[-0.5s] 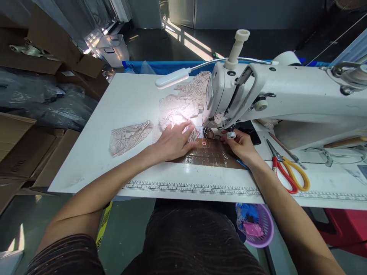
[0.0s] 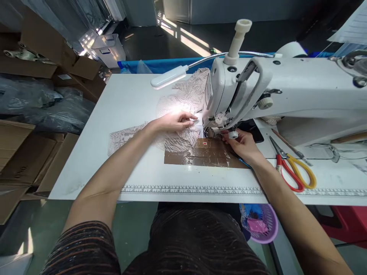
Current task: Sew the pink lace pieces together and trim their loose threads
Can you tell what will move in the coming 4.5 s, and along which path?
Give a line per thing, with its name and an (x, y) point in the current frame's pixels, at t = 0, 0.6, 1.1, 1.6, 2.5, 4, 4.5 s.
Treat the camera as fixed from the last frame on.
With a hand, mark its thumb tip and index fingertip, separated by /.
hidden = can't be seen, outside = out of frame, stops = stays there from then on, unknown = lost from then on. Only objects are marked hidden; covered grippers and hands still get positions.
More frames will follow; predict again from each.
pink lace piece: (181, 134) (181, 133) (187, 119) (181, 117) stops
pink lace piece: (122, 138) (122, 138) (122, 138) (122, 138) (125, 147) (128, 141) (145, 173)
left hand: (193, 126)/(196, 125) (185, 120)/(191, 117) (178, 117)/(180, 117) (135, 125)/(136, 120) (146, 129)/(142, 131) (137, 127)/(134, 131) (166, 132)/(158, 141)
right hand: (222, 136)/(221, 135) (221, 138)/(218, 139) (223, 140)/(219, 144) unknown

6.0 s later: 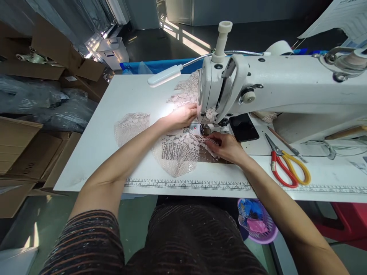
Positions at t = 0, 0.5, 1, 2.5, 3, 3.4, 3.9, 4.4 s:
right hand: (206, 143)/(206, 144) (206, 143)/(208, 142) (199, 152)/(196, 150) (203, 146)/(194, 138) (206, 147)/(196, 140) (207, 152)/(194, 149) stops

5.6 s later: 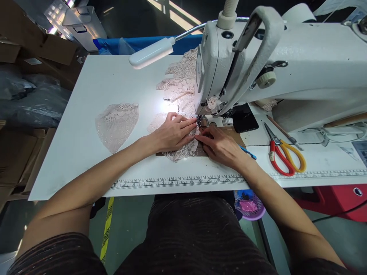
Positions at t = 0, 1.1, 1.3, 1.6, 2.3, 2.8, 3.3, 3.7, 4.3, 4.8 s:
pink lace piece: (177, 139) (178, 139) (175, 139) (176, 138) (176, 137) (175, 134) (175, 132) (179, 131) (177, 127) (177, 129)
left hand: (192, 137)/(198, 129) (193, 139)/(200, 130) (193, 140)/(199, 130) (193, 139)/(200, 129) (193, 138)/(199, 129) (193, 136)/(198, 132) (194, 130)/(196, 121) (183, 115)/(185, 106) (198, 141)/(195, 142) (197, 135)/(196, 136)
right hand: (204, 143)/(195, 140) (203, 144)/(195, 139) (204, 143)/(195, 139) (204, 143)/(195, 139) (204, 142)/(196, 138) (205, 140)/(197, 134) (206, 139)/(198, 131) (205, 142)/(195, 135) (213, 131)/(206, 131) (212, 133)/(203, 130)

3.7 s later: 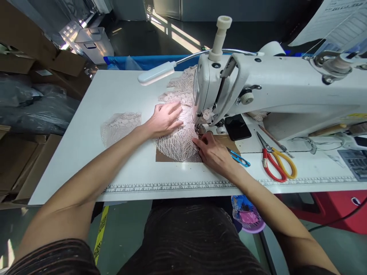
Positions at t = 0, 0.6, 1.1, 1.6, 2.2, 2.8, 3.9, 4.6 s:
pink lace piece: (178, 138) (177, 134) (177, 136) (176, 136) (176, 135) (176, 133) stops
left hand: (182, 123)/(184, 116) (195, 147)/(194, 148) (194, 142)/(194, 143) (194, 151)/(195, 150) (193, 155)/(195, 152) (194, 158)/(195, 153) (193, 160)/(196, 153) (196, 157)/(193, 151)
right hand: (202, 148)/(193, 142) (210, 138)/(203, 138) (209, 140)/(201, 138) (204, 145)/(196, 139) (208, 142)/(198, 135) (206, 145)/(196, 141) (208, 141)/(198, 134) (203, 145)/(196, 141)

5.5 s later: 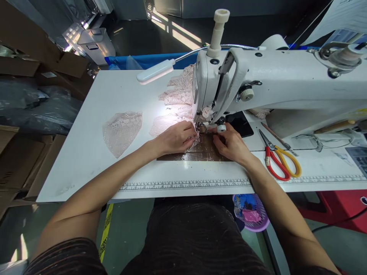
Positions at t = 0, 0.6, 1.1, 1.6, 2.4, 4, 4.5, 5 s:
left hand: (196, 140)/(196, 139) (194, 133)/(194, 135) (195, 140)/(195, 143) (194, 145)/(196, 144) (193, 146)/(195, 143) (193, 144)/(196, 132) (195, 146)/(191, 131) (180, 122)/(178, 123)
right hand: (215, 137)/(210, 139) (213, 139)/(205, 135) (207, 143)/(198, 134) (210, 139)/(201, 130) (205, 143)/(197, 136) (207, 137)/(205, 130) (211, 129)/(211, 128) (212, 132)/(211, 129)

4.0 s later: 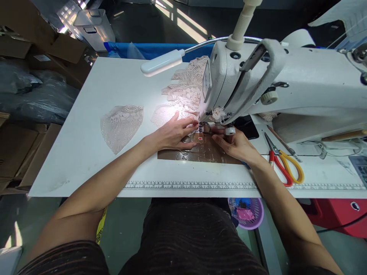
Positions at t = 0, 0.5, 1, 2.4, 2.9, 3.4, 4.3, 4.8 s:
pink lace piece: (175, 122) (172, 128) (176, 133) (173, 140) (173, 140) (175, 139) (175, 130) (179, 117)
left hand: (196, 145)/(199, 132) (198, 146)/(194, 131) (183, 120)/(181, 121) (174, 122)/(179, 115) (173, 124)/(168, 129) (171, 124)/(166, 128) (178, 112)/(181, 107) (175, 120)/(171, 117)
right hand: (212, 138)/(210, 130) (216, 130)/(215, 128) (217, 132)/(215, 130) (216, 138)/(212, 139) (216, 138)/(213, 139) (215, 139)/(211, 138) (216, 139)/(211, 140) (216, 140)/(209, 137)

